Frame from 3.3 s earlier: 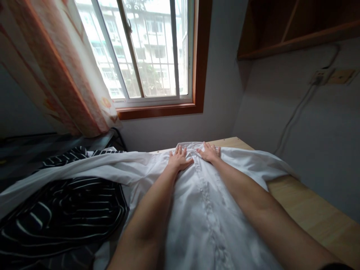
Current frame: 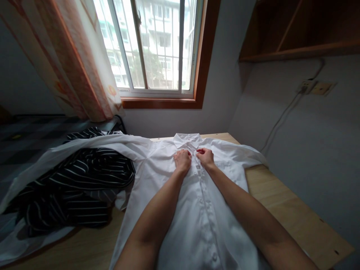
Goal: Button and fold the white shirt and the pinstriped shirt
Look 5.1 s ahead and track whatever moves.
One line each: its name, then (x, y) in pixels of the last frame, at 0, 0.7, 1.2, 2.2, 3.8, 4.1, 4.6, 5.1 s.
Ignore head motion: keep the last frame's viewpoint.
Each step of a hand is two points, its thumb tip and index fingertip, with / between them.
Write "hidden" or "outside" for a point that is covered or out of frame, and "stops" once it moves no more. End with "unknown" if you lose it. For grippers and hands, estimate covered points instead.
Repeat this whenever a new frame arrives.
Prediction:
right hand: (197, 154)/(196, 152) (193, 155)/(192, 152) (195, 165)/(193, 163) (193, 159)/(193, 160) (193, 156)/(191, 155) stops

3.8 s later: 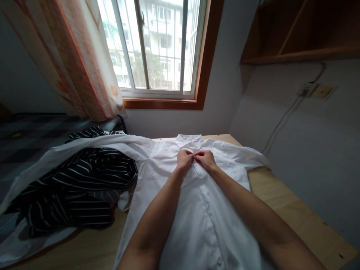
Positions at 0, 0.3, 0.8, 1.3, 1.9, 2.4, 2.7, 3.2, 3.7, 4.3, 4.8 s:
white button-up shirt: (201, 189) (202, 189) (201, 189) (200, 189) (200, 190) (198, 186) (197, 184) (197, 183) (197, 182) (199, 189) (200, 190)
right hand: (195, 157)/(193, 156) (194, 156)/(193, 156) (194, 156)/(193, 157) (194, 155)/(195, 158) (195, 151)/(193, 147) (191, 145)/(194, 138) (192, 140)/(192, 139) (189, 139)/(191, 132) (187, 146)/(185, 142) (203, 172)/(200, 163) (203, 171)/(201, 162)

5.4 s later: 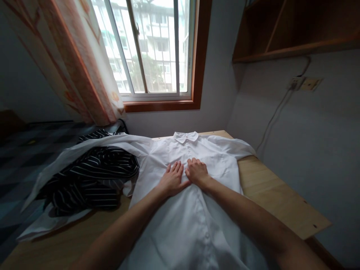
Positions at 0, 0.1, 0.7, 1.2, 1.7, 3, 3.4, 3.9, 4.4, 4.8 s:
right hand: (187, 169)/(189, 165) (191, 169)/(190, 165) (199, 165)/(199, 166) (197, 167)/(197, 166) (196, 167)/(194, 167) (196, 168)/(192, 167) (194, 166)/(195, 168) (195, 165)/(194, 166) unknown

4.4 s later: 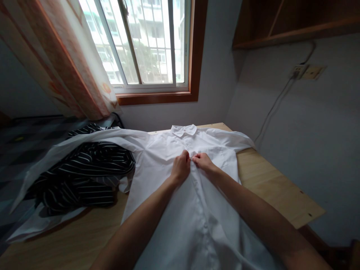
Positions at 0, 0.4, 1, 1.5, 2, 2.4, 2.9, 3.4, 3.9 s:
white button-up shirt: (196, 180) (195, 180) (194, 173) (194, 176) (195, 178) (196, 177) stops
left hand: (188, 160)/(188, 160) (186, 162)/(186, 156) (186, 160)/(183, 151) (194, 185)/(188, 185) (194, 189)/(188, 191) (193, 175)/(194, 175) stops

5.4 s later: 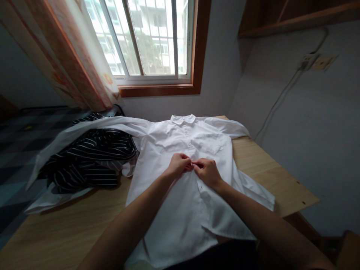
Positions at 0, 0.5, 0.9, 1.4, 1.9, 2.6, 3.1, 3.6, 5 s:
left hand: (192, 162)/(190, 161) (192, 163)/(190, 160) (192, 162)/(189, 158) (190, 164)/(189, 159) (194, 187)/(192, 172) (187, 192)/(187, 170) (195, 186)/(193, 184) (198, 184)/(196, 185) (197, 183)/(195, 187)
right hand: (194, 165)/(189, 164) (193, 162)/(192, 163) (194, 163)/(191, 164) (194, 162)/(195, 164) (209, 187)/(203, 172) (199, 200)/(198, 183) (214, 172)/(215, 169) (219, 174)/(219, 176) (202, 183)/(200, 188)

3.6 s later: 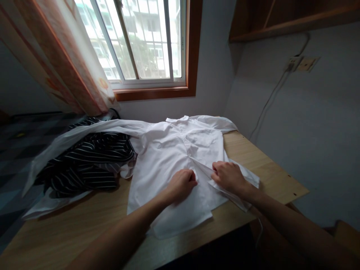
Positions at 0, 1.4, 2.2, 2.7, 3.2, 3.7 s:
left hand: (195, 182)/(193, 184) (195, 181)/(193, 185) (196, 176)/(193, 183) (195, 177)/(190, 183) (193, 180)/(191, 183) (192, 191)/(193, 173)
right hand: (215, 172)/(215, 173) (199, 181)/(197, 186) (195, 179)/(195, 184) (195, 181)/(195, 188) (196, 178)/(196, 181) (207, 173)/(205, 162)

